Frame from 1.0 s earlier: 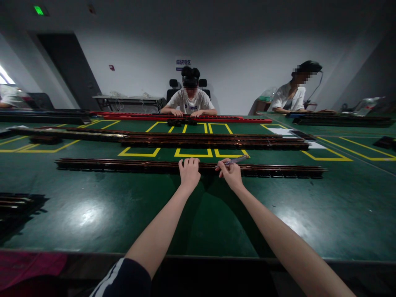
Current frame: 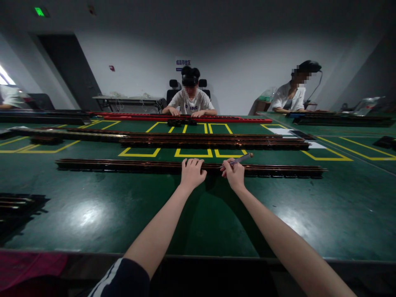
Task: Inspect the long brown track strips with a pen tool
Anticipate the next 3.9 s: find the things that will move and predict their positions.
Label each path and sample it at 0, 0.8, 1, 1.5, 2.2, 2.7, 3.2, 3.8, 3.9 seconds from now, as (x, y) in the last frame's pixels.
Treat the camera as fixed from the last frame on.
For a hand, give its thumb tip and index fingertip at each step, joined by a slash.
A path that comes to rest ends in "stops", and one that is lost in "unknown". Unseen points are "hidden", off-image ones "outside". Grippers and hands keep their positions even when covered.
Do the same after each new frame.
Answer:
long brown track strip bundle: (190, 167) (190, 168) (190, 168) (190, 168) (183, 168) (178, 168) stops
left hand: (204, 168)/(205, 162) (205, 168)/(204, 163) (205, 168)/(204, 163) (204, 167)/(204, 163) (199, 167)/(203, 162) (195, 169)/(200, 162) (201, 168)/(204, 162) (207, 169)/(205, 161) (206, 169)/(205, 161)

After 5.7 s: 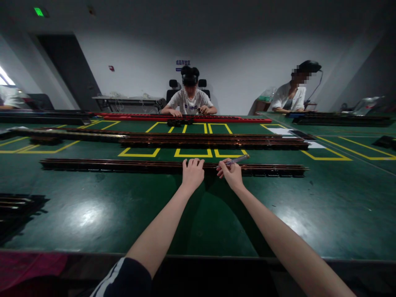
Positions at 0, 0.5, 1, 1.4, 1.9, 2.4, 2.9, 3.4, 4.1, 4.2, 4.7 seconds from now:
long brown track strip bundle: (174, 167) (166, 167) (166, 168) (165, 167) (165, 167) (165, 167) (164, 167) (164, 167) (157, 167) stops

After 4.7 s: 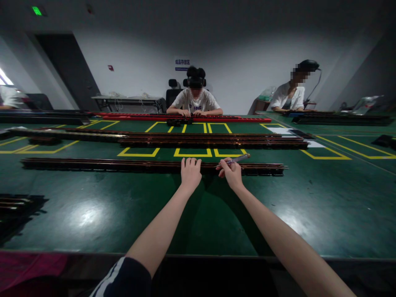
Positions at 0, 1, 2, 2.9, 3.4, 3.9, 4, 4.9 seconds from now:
long brown track strip bundle: (154, 167) (153, 167) (153, 167) (153, 167) (150, 166) (145, 166) stops
left hand: (196, 168)/(200, 161) (206, 169)/(204, 161) (205, 168)/(204, 162) (205, 167)/(205, 162) (202, 167)/(205, 161) (198, 167)/(203, 162) stops

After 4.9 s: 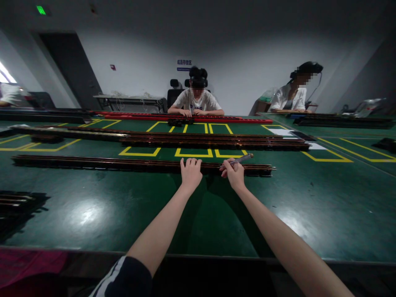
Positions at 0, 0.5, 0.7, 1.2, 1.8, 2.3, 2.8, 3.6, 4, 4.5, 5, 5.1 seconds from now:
long brown track strip bundle: (144, 166) (140, 166) (140, 165) (140, 165) (139, 165) (140, 166) (137, 166) (132, 165) (128, 165) stops
left hand: (197, 168)/(202, 162) (194, 169)/(199, 162) (194, 167)/(200, 161) (205, 168)/(204, 162) (204, 167)/(203, 162) (204, 167)/(204, 162) (203, 167)/(205, 162) (196, 167)/(202, 162) (193, 167)/(198, 162) (200, 167)/(203, 161) (206, 168)/(203, 161) (206, 168)/(203, 161)

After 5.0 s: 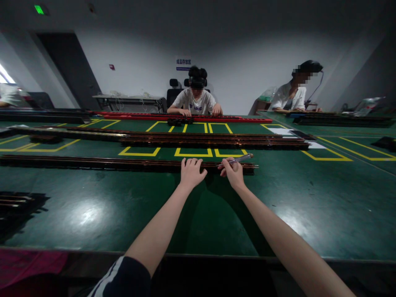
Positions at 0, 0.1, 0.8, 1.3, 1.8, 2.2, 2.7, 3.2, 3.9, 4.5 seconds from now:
long brown track strip bundle: (127, 165) (128, 165) (127, 165) (127, 165) (124, 165) (120, 165) (117, 164) stops
left hand: (205, 168)/(203, 161) (206, 168)/(203, 161) (204, 166)/(203, 161) (203, 167)/(205, 161) (200, 167)/(204, 161) (197, 167)/(202, 161) (194, 168)/(199, 161) (197, 166)/(202, 160) (205, 167)/(202, 160) (206, 168)/(203, 161)

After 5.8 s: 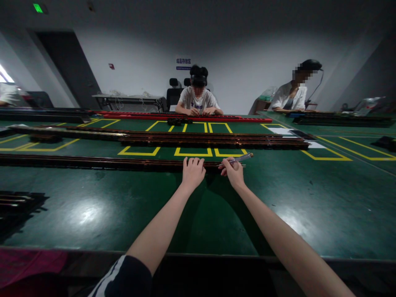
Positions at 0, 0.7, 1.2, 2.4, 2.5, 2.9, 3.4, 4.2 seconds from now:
long brown track strip bundle: (116, 164) (110, 164) (106, 164) stops
left hand: (204, 166)/(205, 160) (199, 166)/(203, 160) (195, 167)/(200, 159) (205, 167)/(204, 160) stops

